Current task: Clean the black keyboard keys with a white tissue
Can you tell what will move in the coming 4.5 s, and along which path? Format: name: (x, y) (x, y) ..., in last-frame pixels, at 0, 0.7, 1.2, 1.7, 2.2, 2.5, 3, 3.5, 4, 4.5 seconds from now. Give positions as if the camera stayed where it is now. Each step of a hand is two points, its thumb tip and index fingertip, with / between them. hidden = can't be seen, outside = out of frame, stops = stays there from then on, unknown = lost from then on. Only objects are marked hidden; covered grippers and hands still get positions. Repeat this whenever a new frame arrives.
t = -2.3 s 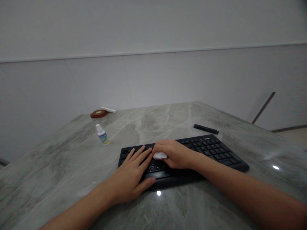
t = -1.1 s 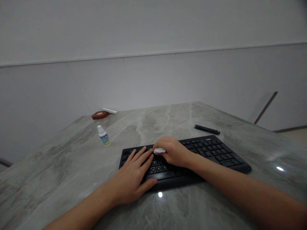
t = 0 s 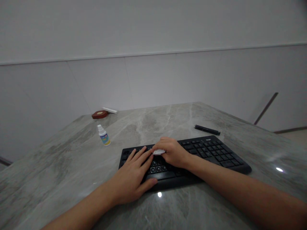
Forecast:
folded white tissue: (159, 152) (158, 150) (158, 147) (158, 147) (158, 148) (158, 148) (161, 146) (159, 150) (159, 149) (159, 147)
right hand: (161, 150)/(152, 154) (154, 153)/(151, 151) (153, 150)/(153, 148) (154, 149)/(153, 150) (155, 150)/(156, 155) (155, 150)/(156, 154) (157, 147)/(157, 151) (155, 151)/(157, 156) (155, 149)/(155, 152) (155, 148)/(155, 150)

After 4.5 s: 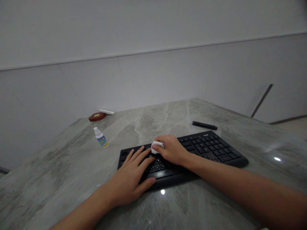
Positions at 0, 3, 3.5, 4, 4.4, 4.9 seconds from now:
folded white tissue: (157, 146) (164, 151) (164, 151) (163, 147) stops
right hand: (153, 147)/(153, 149) (160, 152)/(159, 154) (161, 152)/(160, 154) (160, 150)/(162, 153) (161, 147)/(164, 151) (160, 149)/(162, 152)

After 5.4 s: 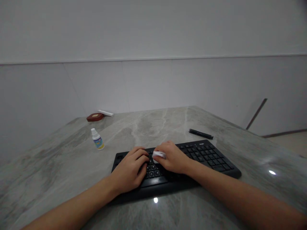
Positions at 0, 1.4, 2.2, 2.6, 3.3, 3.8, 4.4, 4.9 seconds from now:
folded white tissue: (158, 155) (162, 155) (158, 157) (158, 156) (163, 147) (164, 154) (162, 156) (162, 156)
left hand: (146, 163)/(151, 163) (144, 164)/(150, 162) (144, 164)/(150, 162) (144, 164)/(150, 162) (146, 166)/(153, 163) (149, 173)/(159, 167) stops
right hand: (154, 158)/(154, 159) (159, 157)/(162, 161) (154, 159)/(157, 162) (154, 157)/(155, 159) (159, 148)/(159, 149) (162, 158)/(160, 156) (163, 157)/(159, 157) (160, 159)/(159, 159)

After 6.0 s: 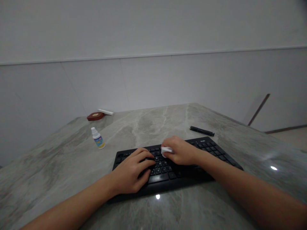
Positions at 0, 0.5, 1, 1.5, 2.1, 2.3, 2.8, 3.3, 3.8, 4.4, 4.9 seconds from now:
folded white tissue: (166, 151) (167, 153) (166, 155) (162, 155) (162, 153) (164, 152) (168, 144) (169, 149) (167, 152) (167, 150) (170, 148)
right hand: (165, 154)/(166, 157) (166, 157)/(166, 159) (164, 158)/(164, 160) (160, 157)/(158, 158) (161, 156)/(162, 158) (161, 156)/(162, 158) (165, 148)/(165, 149) (166, 154)/(169, 157) (165, 155)/(167, 159) (165, 153)/(169, 156) (168, 152)/(172, 155)

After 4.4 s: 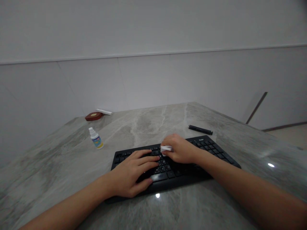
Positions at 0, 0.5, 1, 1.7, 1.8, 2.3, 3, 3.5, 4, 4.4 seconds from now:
right hand: (164, 152)/(167, 155) (167, 152)/(170, 154) (169, 153)/(172, 155) (170, 154)/(173, 157) (170, 155)/(174, 158) (168, 155)/(173, 158) (167, 154)/(170, 158) (165, 152)/(168, 156) (169, 153)/(173, 156) (170, 152)/(175, 155)

